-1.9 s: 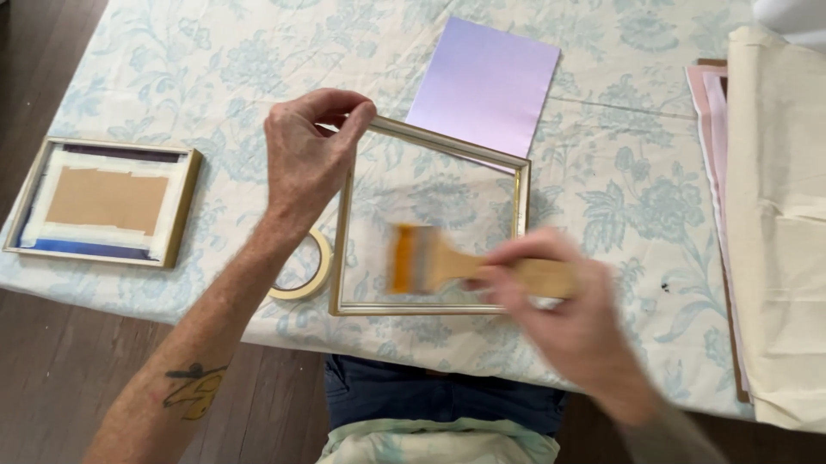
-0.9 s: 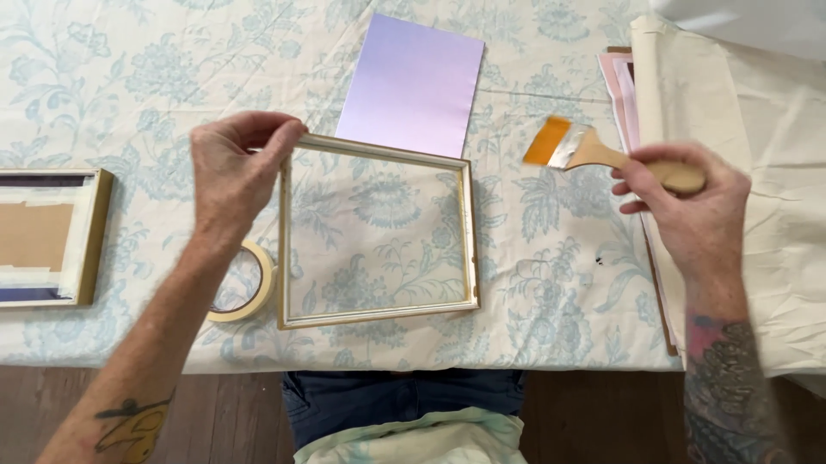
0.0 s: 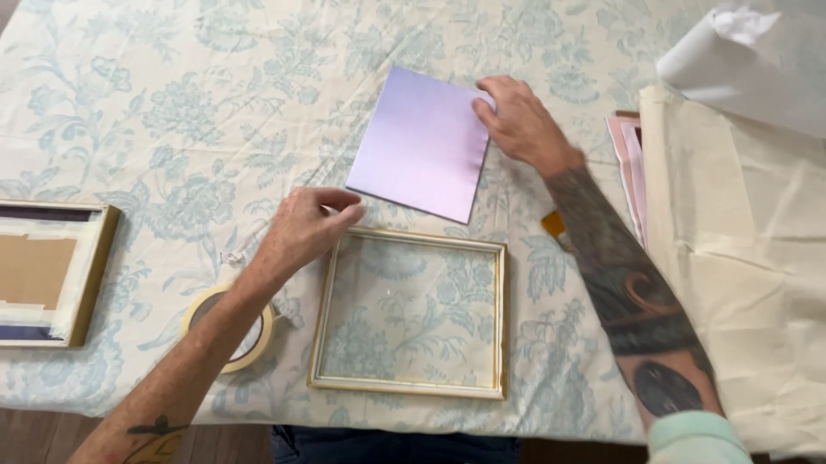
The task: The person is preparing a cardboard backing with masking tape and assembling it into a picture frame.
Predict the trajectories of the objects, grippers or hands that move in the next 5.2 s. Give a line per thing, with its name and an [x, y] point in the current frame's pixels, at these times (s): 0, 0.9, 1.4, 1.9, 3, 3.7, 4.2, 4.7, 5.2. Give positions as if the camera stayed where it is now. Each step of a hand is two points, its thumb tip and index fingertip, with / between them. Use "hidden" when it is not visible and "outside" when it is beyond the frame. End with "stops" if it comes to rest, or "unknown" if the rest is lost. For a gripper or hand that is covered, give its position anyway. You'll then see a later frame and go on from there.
lavender print on cardboard backing: [423, 143] [470, 83] [461, 282] [431, 318] [415, 312] [418, 310] [421, 309] [420, 313] [420, 318]
left hand: [360, 206]/[363, 207] [305, 161]/[384, 168] [345, 315]/[343, 253] [342, 358]/[337, 312] [355, 392]/[339, 320] [374, 352]/[363, 283] [377, 329]/[361, 279] [291, 393]/[337, 359] [305, 356]/[331, 361]
right hand: [475, 99]/[478, 83] outside [585, 295]/[606, 250] [541, 322]/[548, 279] [510, 318]/[515, 282] [503, 297]/[505, 259] [494, 308]/[499, 271] [533, 365]/[507, 352] [522, 367]/[504, 366]

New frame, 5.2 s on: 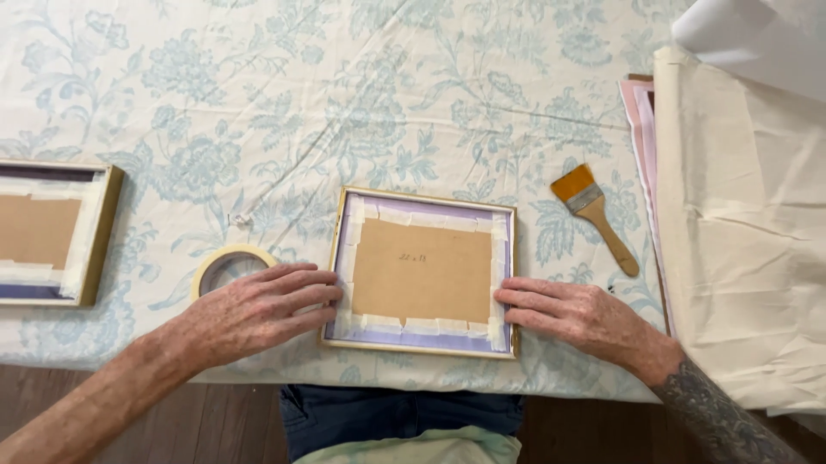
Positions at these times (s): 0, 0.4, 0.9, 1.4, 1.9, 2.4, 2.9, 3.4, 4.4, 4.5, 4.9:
gold picture frame with glass: [423, 273] [431, 252] [448, 116] [446, 177] [440, 194] [439, 199] [446, 206] [454, 220] [446, 203] [444, 242] [436, 254]
lavender print on cardboard backing: [423, 272] [431, 248] [448, 119] [445, 176] [439, 194] [439, 199] [445, 207] [452, 220] [440, 218] [441, 224] [438, 250]
left hand: [310, 308]/[335, 312] [312, 257]/[358, 239] [353, 105]/[374, 85] [322, 144]/[352, 131] [310, 167]/[340, 147] [303, 167]/[335, 147] [313, 173]/[342, 155] [327, 178]/[357, 172] [306, 215]/[339, 194] [302, 248]/[343, 218] [333, 266]/[360, 256]
right hand: [524, 318]/[506, 317] [551, 295]/[535, 290] [567, 100]/[531, 100] [583, 124]/[540, 145] [582, 142]/[544, 162] [591, 148]/[553, 169] [588, 163]/[551, 183] [597, 178]/[559, 169] [577, 238]/[563, 196] [572, 264]/[555, 236] [549, 299]/[519, 291]

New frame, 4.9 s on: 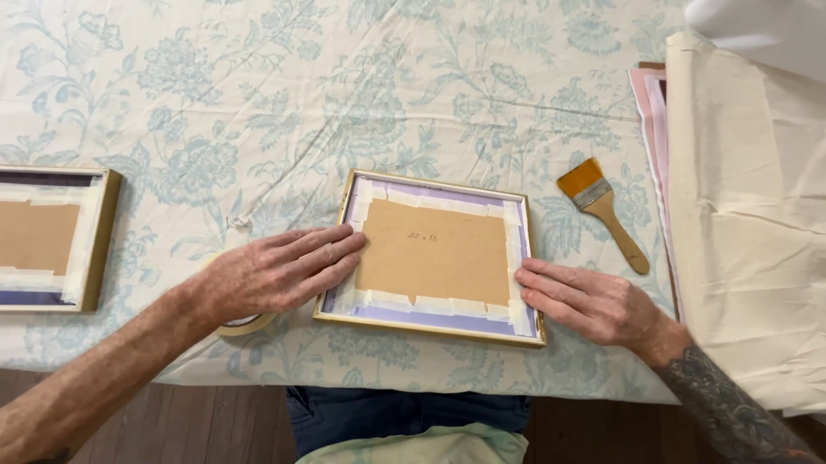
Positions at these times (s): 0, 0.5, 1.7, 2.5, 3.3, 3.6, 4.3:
lavender print on cardboard backing: [434, 255] [418, 263] stops
roll of masking tape: [243, 296] [243, 296] [443, 285] [462, 228] [548, 237] [533, 228] hidden
left hand: [329, 271]/[357, 259] [342, 272]/[355, 270] [410, 301]/[401, 266] [415, 213]/[409, 208] [375, 200]/[374, 204] [359, 193]/[362, 200] [359, 197]/[361, 191]
right hand: [550, 302]/[520, 294] [537, 307]/[511, 301] [441, 327]/[433, 292] [439, 232]/[422, 165] [507, 224]/[526, 236] [470, 218]/[501, 218] [471, 209]/[494, 214]

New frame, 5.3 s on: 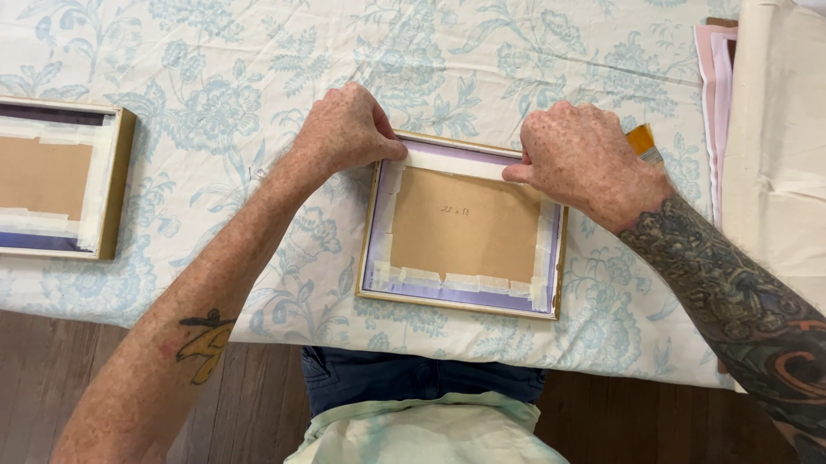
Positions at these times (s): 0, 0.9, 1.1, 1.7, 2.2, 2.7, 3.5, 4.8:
roll of masking tape: hidden hidden hidden [598, 194] [616, 197] [628, 186] stops
left hand: [401, 156]/[390, 150] [398, 152]/[389, 144] [401, 160]/[404, 158] [421, 217]/[411, 167] [428, 229]/[413, 155] [425, 229]/[416, 156] [430, 228]/[415, 157] [421, 217]/[413, 155]
right hand: [505, 174]/[545, 168] [510, 169]/[539, 172] [516, 161]/[535, 172] [532, 173]/[557, 192] [557, 160]/[532, 161] [569, 178]/[591, 194] [553, 186]/[594, 192] [553, 188]/[595, 192]

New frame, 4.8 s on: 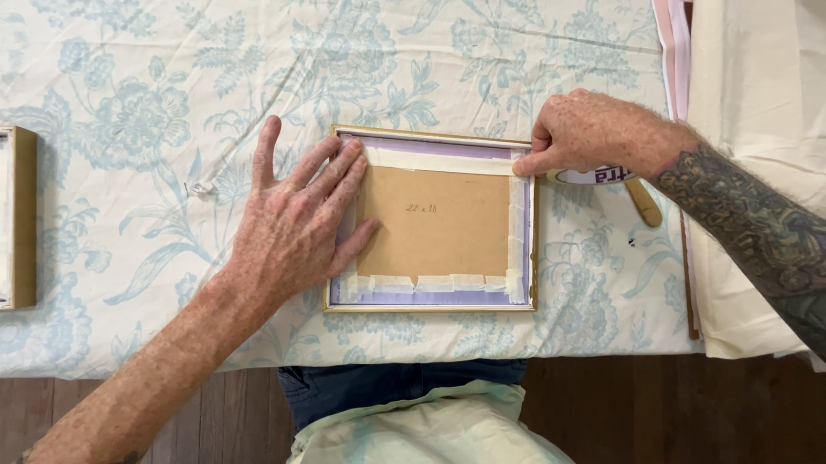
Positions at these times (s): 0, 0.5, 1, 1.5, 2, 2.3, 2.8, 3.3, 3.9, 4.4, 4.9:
gold picture frame with glass: [432, 220] [432, 220] [432, 220] [432, 220] [432, 220] [432, 220] [432, 220] [432, 220] [417, 229] stops
lavender print on cardboard backing: [432, 220] [432, 220] [432, 220] [432, 220] [432, 220] [432, 220] [432, 220] [432, 220] [418, 229] [414, 228] [412, 225]
roll of masking tape: [594, 170] [593, 170] [587, 170] [598, 175] [608, 183] [614, 188] [625, 196] [622, 229] [600, 230] [586, 242] [585, 241]
left hand: [378, 219]/[362, 151] [419, 228]/[360, 152] [503, 239]/[450, 168] [527, 239]/[503, 165] [528, 240]/[511, 157] [525, 232]/[511, 162] [531, 241]/[514, 161] [535, 242]/[513, 166] [344, 191]/[341, 159] [314, 189]/[308, 142] [314, 187]/[311, 142]
right hand: [516, 171]/[560, 173] [518, 170]/[552, 179] [525, 166]/[560, 175] [513, 165]/[560, 181] [519, 165]/[530, 167] [524, 166]/[533, 173] [591, 173]/[602, 178] [581, 213]/[592, 205] [545, 234]/[556, 213] [541, 215]/[546, 200] [438, 162]/[465, 175]

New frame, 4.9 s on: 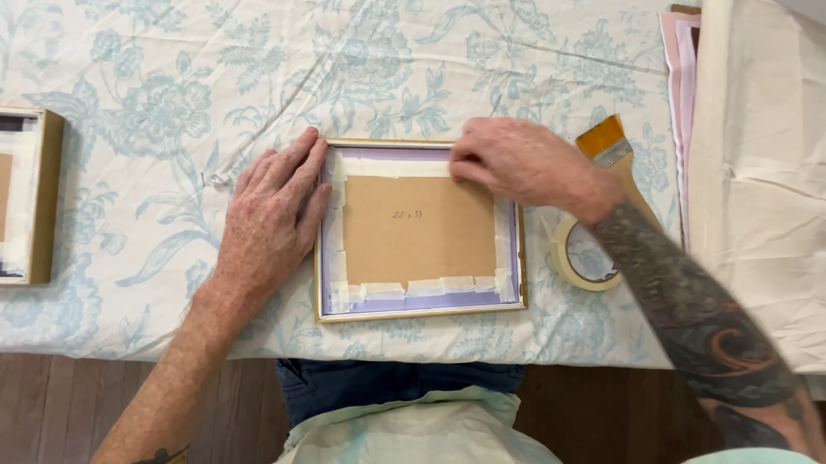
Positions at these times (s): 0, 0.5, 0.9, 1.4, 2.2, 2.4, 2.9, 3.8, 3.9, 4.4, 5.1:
roll of masking tape: [589, 253] [589, 253] [589, 253] [589, 253] [589, 253] [603, 250] [614, 244] [557, 234] [546, 229] [564, 201] [540, 181]
left hand: [327, 185]/[327, 143] [328, 188]/[323, 143] [327, 189]/[322, 142] [328, 186]/[321, 141] [397, 144]/[396, 136] [391, 151]/[393, 146] [338, 262]/[323, 209] [498, 187]/[490, 194] [487, 179]/[475, 181] [411, 157]/[404, 160] [361, 158]/[370, 149]
right hand: [446, 168]/[472, 181] [413, 172]/[445, 177] [385, 169]/[416, 177] [338, 168]/[374, 174] [580, 305]/[575, 310] [595, 300]/[611, 266] [592, 274]/[599, 220] [577, 174]/[488, 136] [551, 172]/[481, 140] [516, 182]/[521, 185] [458, 172]/[486, 176]

